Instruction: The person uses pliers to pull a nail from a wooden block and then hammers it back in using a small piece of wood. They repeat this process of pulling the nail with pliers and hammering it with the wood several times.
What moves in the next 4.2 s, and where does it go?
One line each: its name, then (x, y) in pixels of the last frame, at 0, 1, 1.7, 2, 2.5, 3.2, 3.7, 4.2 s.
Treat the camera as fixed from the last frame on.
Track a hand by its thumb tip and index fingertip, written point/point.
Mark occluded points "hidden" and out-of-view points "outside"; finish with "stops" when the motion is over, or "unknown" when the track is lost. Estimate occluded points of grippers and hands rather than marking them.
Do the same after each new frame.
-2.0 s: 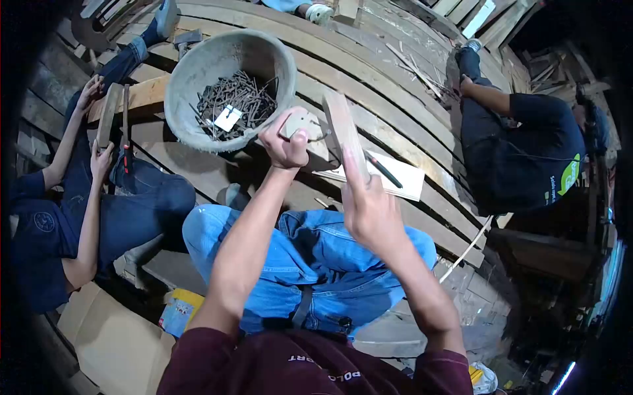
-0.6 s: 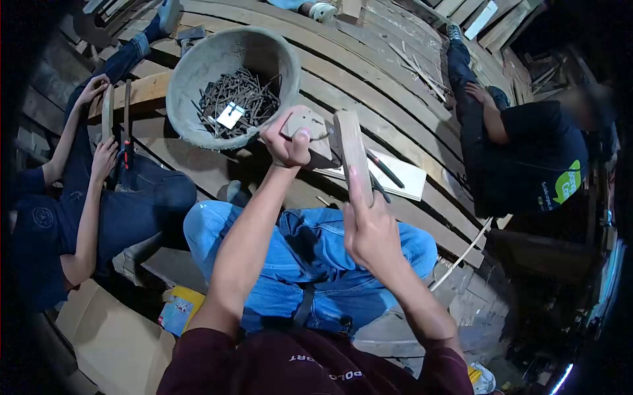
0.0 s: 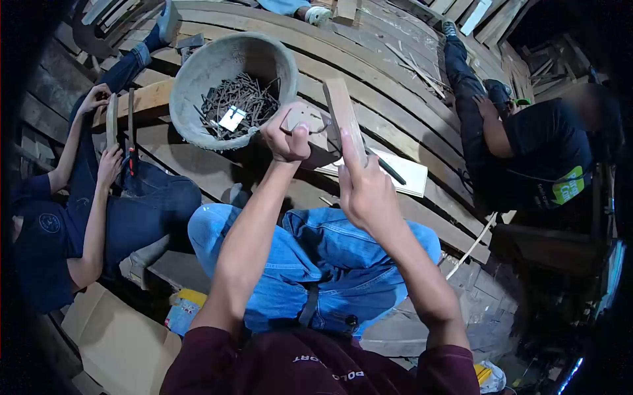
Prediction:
narrow wooden stick: (345, 123) (342, 118) (339, 114) (351, 142) (345, 127) (338, 114) (336, 120) (354, 245)
left hand: (301, 121)/(300, 107) (305, 123)/(306, 110) (303, 122)/(303, 109) (305, 124)/(304, 109) (305, 123)/(307, 110) (305, 124)/(305, 111) (301, 135)/(302, 116) (297, 132)/(301, 114)
right hand: (344, 175)/(345, 132) (341, 166)/(343, 122) (340, 166)/(346, 121) (347, 191)/(351, 146) (344, 175)/(348, 131) (339, 164)/(343, 119) (333, 168)/(339, 124) (352, 282)/(359, 248)

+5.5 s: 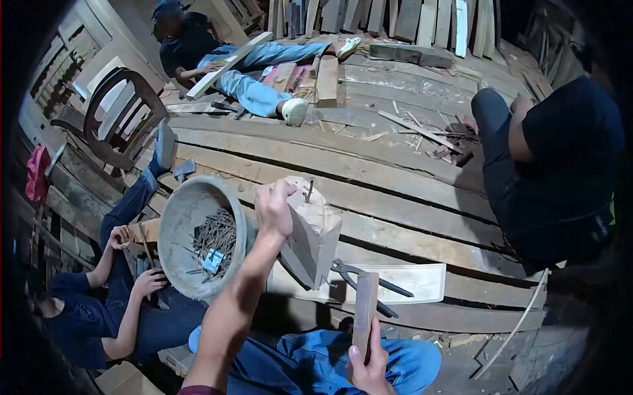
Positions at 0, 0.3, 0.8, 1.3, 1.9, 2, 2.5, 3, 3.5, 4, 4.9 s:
thick wooden block with nails: (310, 229) (325, 207) (316, 196) (317, 191) (273, 282) (267, 289) (255, 303) (257, 292) (260, 284) (262, 284) (273, 263)
narrow wooden stick: (365, 314) (364, 313) (369, 311) (368, 311) (357, 330) (325, 345) (282, 351) (270, 334) (257, 313) (256, 292) (259, 299)
left hand: (283, 184)/(290, 188) (331, 152)/(319, 162) (380, 195)/(359, 191) (377, 187)/(362, 177) (257, 273)/(270, 243) (246, 281)/(262, 255) (240, 276)/(239, 266) (243, 248)/(246, 249) (230, 235)/(247, 233) (230, 235)/(246, 234) (236, 233)/(250, 232)
right hand: (352, 346)/(377, 317) (354, 346)/(375, 317) (360, 346)/(380, 317) (358, 342)/(383, 312) (340, 364)/(368, 335) (319, 372)/(343, 348) (284, 375)/(286, 356) (275, 364)/(278, 339) (265, 347)/(267, 315) (259, 327)/(264, 293) (263, 331)/(267, 300)

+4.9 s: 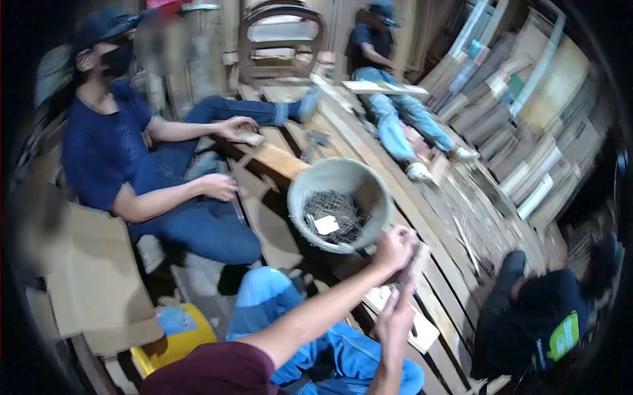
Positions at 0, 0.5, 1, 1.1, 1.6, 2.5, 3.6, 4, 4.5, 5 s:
thick wooden block with nails: (411, 261) (410, 264) (400, 270) (401, 272) (400, 266) (401, 264) stops
narrow wooden stick: (412, 275) (414, 281) (415, 289) (414, 291) (413, 283) (412, 282) (413, 284) (412, 283) (413, 279) (405, 290)
left hand: (409, 231)/(407, 236) (421, 265)/(409, 246) (408, 247)/(412, 243) (407, 241)/(411, 241) (403, 242)/(406, 235) stops
right hand: (394, 295)/(414, 277) (392, 306)/(422, 280) (414, 304)/(410, 305) (417, 304)/(411, 305) (416, 292)/(409, 302) (410, 292)/(406, 298) (412, 296)/(407, 302) (408, 296)/(406, 301) (409, 291)/(406, 298) (403, 298)/(399, 305)

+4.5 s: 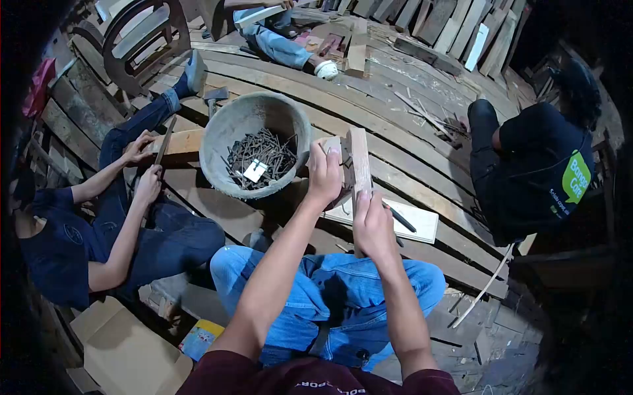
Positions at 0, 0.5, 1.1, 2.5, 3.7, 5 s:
thick wooden block with nails: (341, 166) (341, 163) (339, 183) (334, 195) stops
narrow wooden stick: (360, 180) (359, 197) (372, 197) (357, 180) (365, 206) (369, 193)
left hand: (332, 150)/(328, 141) (331, 150)/(327, 142) (331, 162)/(313, 155) (333, 194)/(334, 174) (351, 193)/(339, 172) (349, 196)/(334, 175)
right hand: (361, 196)/(366, 203) (360, 207)/(362, 215) (359, 219)/(381, 187) (357, 231)/(371, 182) (366, 251)/(380, 198) (365, 238)/(381, 189)

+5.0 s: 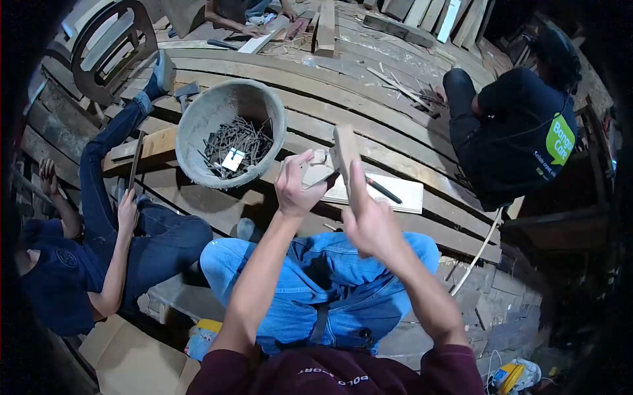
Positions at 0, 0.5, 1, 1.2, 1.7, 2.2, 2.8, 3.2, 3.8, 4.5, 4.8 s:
thick wooden block with nails: (316, 172) (313, 179) (314, 175) (314, 174) (307, 180) (311, 184) (308, 174) (310, 178) (307, 172) (311, 168) (316, 156)
narrow wooden stick: (349, 166) (341, 176) (357, 182) (355, 178) (343, 190) (345, 207) (333, 178) (333, 197) (330, 189) (334, 188) (340, 159)
left hand: (329, 172)/(311, 152) (318, 179)/(311, 158) (317, 174)/(309, 155) (309, 169)/(307, 157) (297, 168)/(307, 155) (298, 154)/(306, 151) (293, 155)/(303, 150) (291, 160)/(301, 151) (293, 157)/(301, 148) (298, 156)/(303, 148) (302, 139)/(311, 133)
right hand: (350, 213)/(361, 161) (350, 226)/(355, 172) (365, 218)/(365, 177) (365, 211)/(362, 175) (347, 225)/(349, 189) (341, 240)/(350, 206) (332, 221)/(339, 182) (329, 230)/(337, 192) (326, 224)/(336, 183) (330, 223)/(340, 183) (331, 193)/(343, 155)

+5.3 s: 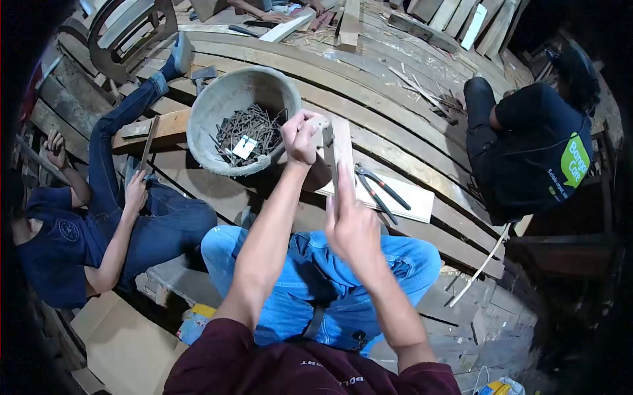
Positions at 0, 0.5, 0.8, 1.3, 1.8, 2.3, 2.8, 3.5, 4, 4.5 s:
thick wooden block with nails: (319, 150) (321, 150) (337, 153) (338, 152) (335, 149) (336, 147) (328, 145) stops
narrow wooden stick: (342, 162) (345, 142) (368, 160) (359, 161) (355, 160) (354, 152) (350, 164) (351, 155) (351, 163) (349, 171)
left hand: (311, 128)/(320, 122) (315, 120)/(326, 119) (336, 124)/(347, 114) (351, 173)/(340, 110) (335, 180)/(328, 113) (338, 180)/(338, 128) (336, 182)/(337, 133) (336, 178)/(335, 129) (342, 179)/(342, 138) (343, 176)/(340, 138)
right hand: (332, 199)/(348, 161) (341, 176)/(353, 137) (356, 190)/(371, 153) (353, 193)/(366, 154) (349, 192)/(360, 156) (349, 191)/(357, 154) (346, 193)/(354, 156) (348, 188)/(355, 152) (341, 195)/(355, 158) (337, 202)/(353, 166)

